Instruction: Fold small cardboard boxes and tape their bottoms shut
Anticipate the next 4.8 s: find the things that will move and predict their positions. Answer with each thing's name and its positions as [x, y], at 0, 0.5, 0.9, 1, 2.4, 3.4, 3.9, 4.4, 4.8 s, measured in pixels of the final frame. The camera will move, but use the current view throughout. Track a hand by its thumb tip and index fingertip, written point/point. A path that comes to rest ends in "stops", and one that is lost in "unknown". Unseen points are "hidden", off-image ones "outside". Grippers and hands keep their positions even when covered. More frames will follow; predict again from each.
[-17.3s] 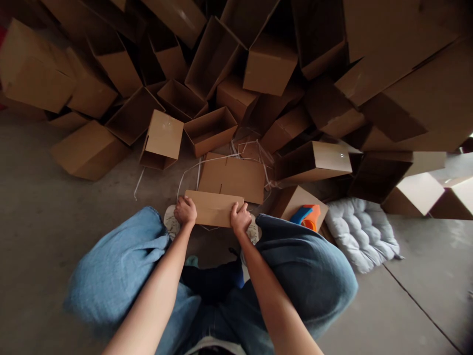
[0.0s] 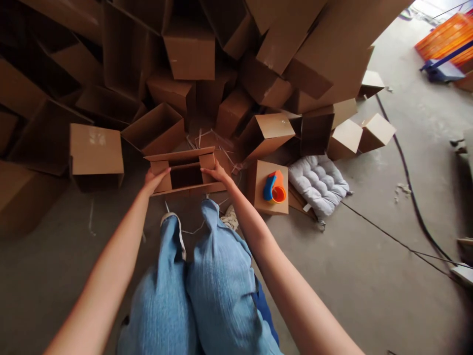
small brown cardboard box: [186, 174] [185, 164] [185, 163] [185, 163] [184, 161] [183, 158] [184, 158] [183, 157] [184, 161]
left hand: [171, 169]/[160, 164] [170, 159]/[165, 156] unknown
right hand: [201, 170]/[213, 158] [202, 158]/[209, 156] unknown

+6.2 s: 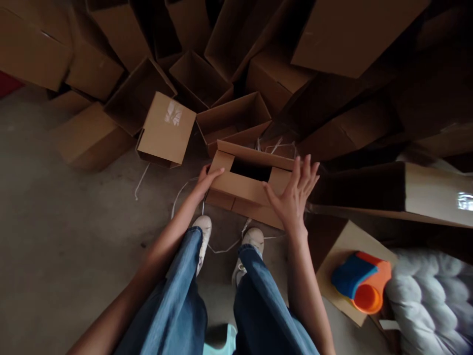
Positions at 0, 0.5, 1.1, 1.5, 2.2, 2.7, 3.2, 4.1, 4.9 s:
left hand: [224, 170]/[218, 163] [224, 170]/[218, 164] [223, 169]/[220, 164] [223, 169]/[220, 164] [223, 171]/[219, 165] [223, 170]/[214, 163] [224, 165]/[216, 157] [225, 167]/[216, 157] [218, 143]/[217, 152]
right hand: [265, 181]/[300, 156] [244, 189]/[264, 154] [255, 186]/[268, 157] [252, 187]/[267, 158] [254, 190]/[267, 165] [253, 196]/[258, 175] [255, 187]/[257, 177] [272, 164]/[274, 155] [272, 164]/[270, 161]

